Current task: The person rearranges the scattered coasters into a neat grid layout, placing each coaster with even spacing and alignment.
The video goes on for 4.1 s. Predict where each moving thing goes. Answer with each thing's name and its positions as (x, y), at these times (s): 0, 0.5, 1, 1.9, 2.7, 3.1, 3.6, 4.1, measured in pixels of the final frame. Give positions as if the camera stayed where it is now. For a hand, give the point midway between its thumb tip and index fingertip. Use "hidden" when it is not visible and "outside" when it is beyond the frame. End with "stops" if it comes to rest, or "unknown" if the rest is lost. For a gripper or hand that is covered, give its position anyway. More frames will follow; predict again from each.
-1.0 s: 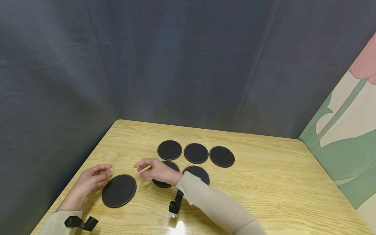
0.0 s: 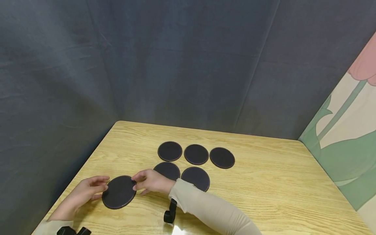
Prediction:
round black coaster: (119, 192) (120, 192) (122, 190) (130, 180) (157, 165) (172, 161) (184, 163) (195, 166)
left hand: (112, 182) (113, 182) (114, 183) (121, 175) (149, 160) (163, 156) (176, 157) (187, 161)
right hand: (136, 185) (133, 186) (136, 184) (146, 172) (174, 158) (188, 156) (201, 159) (212, 163)

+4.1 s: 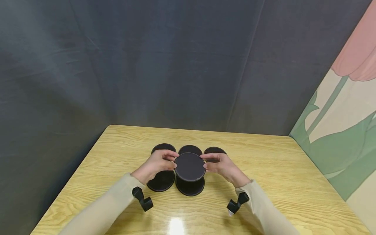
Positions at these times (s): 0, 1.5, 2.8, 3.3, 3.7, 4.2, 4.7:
round black coaster: (190, 166) (214, 174) (221, 180) stops
left hand: (181, 161) (207, 170) (214, 177) stops
right hand: (207, 162) (231, 171) (236, 176) stops

